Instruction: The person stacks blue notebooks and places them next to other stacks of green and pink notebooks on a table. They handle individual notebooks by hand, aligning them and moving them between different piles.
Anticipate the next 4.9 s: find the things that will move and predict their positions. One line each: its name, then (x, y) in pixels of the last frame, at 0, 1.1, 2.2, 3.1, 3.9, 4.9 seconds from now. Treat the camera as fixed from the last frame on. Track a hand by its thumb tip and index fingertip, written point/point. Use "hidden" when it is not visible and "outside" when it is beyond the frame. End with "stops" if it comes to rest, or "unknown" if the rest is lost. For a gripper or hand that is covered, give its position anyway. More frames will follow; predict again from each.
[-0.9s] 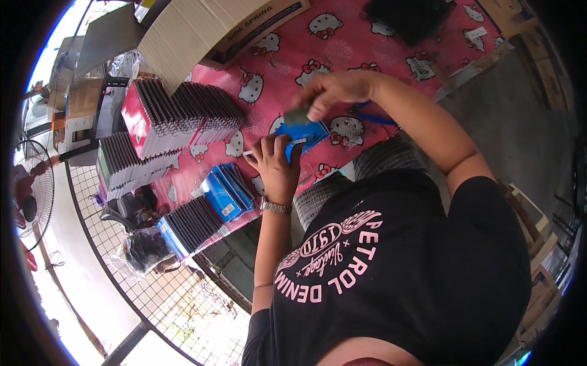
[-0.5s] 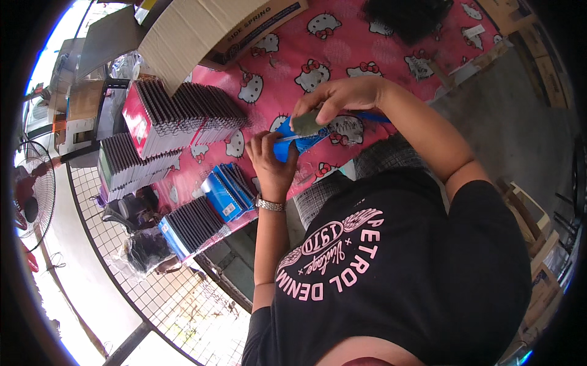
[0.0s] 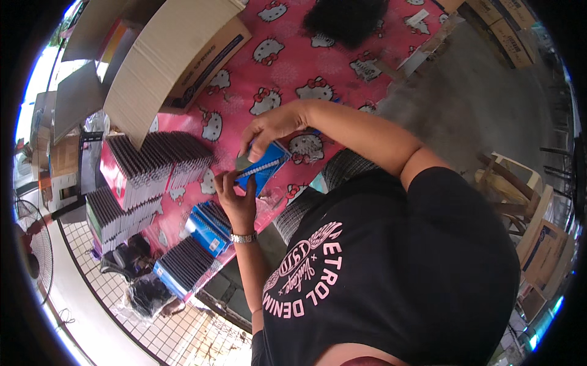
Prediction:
dark grey stone: (246, 160) (266, 84) (267, 89) stops
blue spiral notebook: (261, 169) (256, 157) (255, 151) (264, 158) stops
blue-handled pliers: (315, 131) (315, 131) (267, 180) (321, 112) hidden hidden
left hand: (251, 178)/(238, 171) (232, 171)/(230, 168) (253, 180)/(243, 171) (199, 206)/(189, 203) (343, 109)/(340, 81) (346, 109)/(344, 75)
right hand: (255, 158)/(246, 162) (279, 99)/(268, 84) (273, 188)/(271, 168) (432, 98)/(440, 83) (452, 234)/(456, 235) (462, 230)/(471, 230)

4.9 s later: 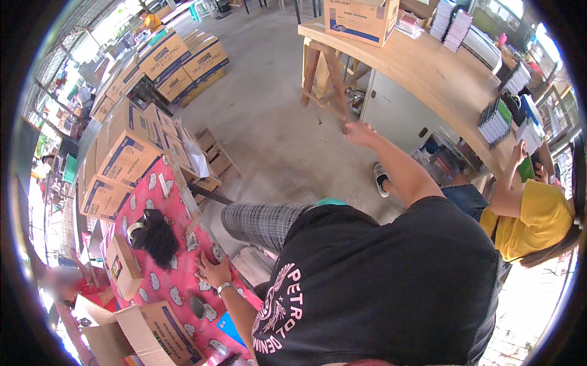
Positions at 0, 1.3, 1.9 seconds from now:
left hand: (226, 257)/(201, 253) (225, 267)/(193, 261) (191, 190)/(170, 186)
right hand: (344, 140)/(347, 126) (345, 53)/(349, 42) (435, 110)/(441, 95)

